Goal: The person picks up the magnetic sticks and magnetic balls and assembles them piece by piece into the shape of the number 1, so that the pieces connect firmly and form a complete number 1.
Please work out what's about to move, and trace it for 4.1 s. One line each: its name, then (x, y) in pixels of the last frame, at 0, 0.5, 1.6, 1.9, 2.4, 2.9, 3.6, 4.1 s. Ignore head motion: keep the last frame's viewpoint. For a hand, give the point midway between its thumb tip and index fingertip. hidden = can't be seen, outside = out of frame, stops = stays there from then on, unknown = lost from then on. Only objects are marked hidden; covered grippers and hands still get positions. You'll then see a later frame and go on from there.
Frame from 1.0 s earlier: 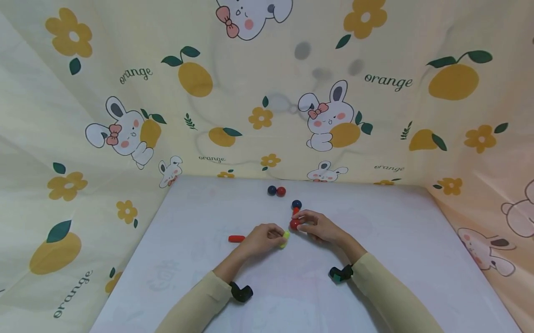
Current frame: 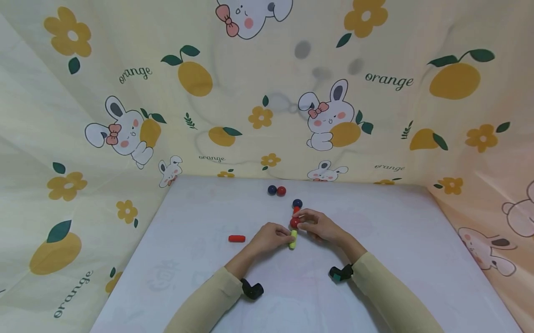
left hand: (297, 238) (298, 238) (298, 237) (298, 236) (299, 236) (299, 235) (296, 233) (289, 222)

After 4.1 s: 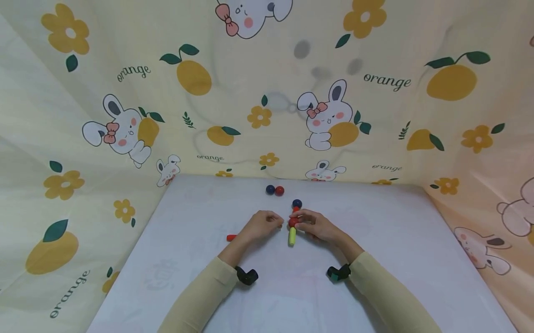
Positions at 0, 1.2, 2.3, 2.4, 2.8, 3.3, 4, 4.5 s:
blue magnetic ball: (270, 190) (270, 190) (270, 190) (270, 190) (270, 190) (268, 191) (269, 194) (273, 201)
left hand: (288, 222) (277, 197) (274, 190) (275, 190) (276, 190) (274, 192) (275, 194) (280, 200)

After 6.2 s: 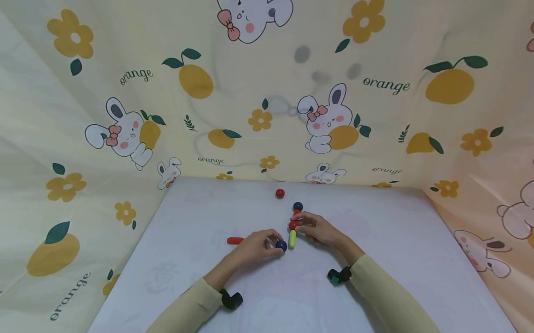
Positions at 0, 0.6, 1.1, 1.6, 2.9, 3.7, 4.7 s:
blue magnetic ball: (281, 246) (284, 251) (287, 253) stops

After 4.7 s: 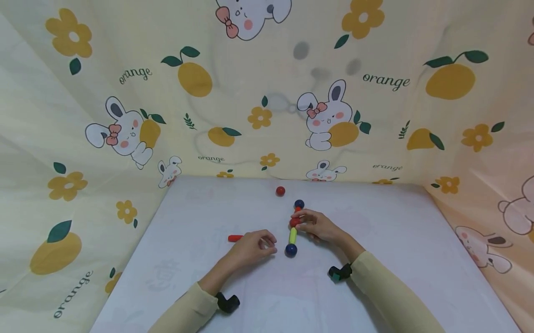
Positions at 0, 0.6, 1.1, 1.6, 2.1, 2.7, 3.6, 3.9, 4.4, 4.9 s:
red magnetic stick: (235, 238) (235, 238) (235, 238) (236, 237) (237, 238) (237, 237) (249, 241) (255, 245) (265, 250) (274, 255)
left hand: (281, 247) (266, 240) (255, 240) (245, 240) (245, 241) (244, 240) (254, 244) (261, 247) (271, 253) (280, 258)

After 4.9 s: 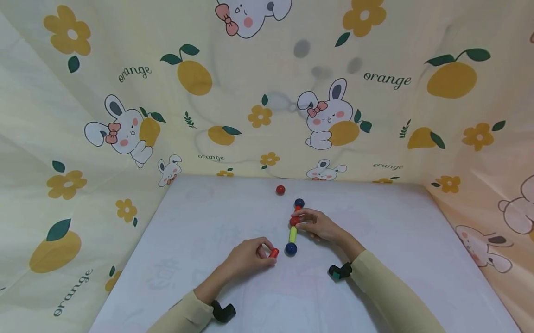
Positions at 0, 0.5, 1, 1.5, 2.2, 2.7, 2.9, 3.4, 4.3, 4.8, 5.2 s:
red magnetic stick: (274, 254) (279, 259) (284, 262) (287, 261) stops
left hand: (280, 257) (286, 261) (291, 264) (293, 263) stops

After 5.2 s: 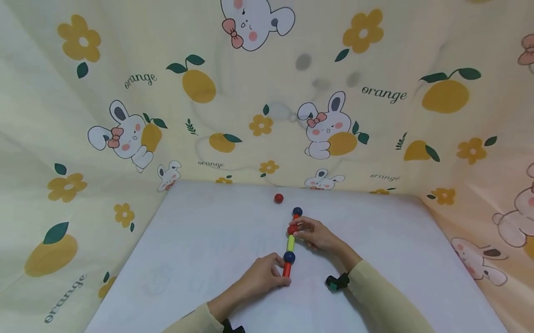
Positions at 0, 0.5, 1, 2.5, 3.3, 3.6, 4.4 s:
left hand: (293, 274) (289, 266) (282, 243) (277, 210) (279, 203) (279, 202) (282, 199)

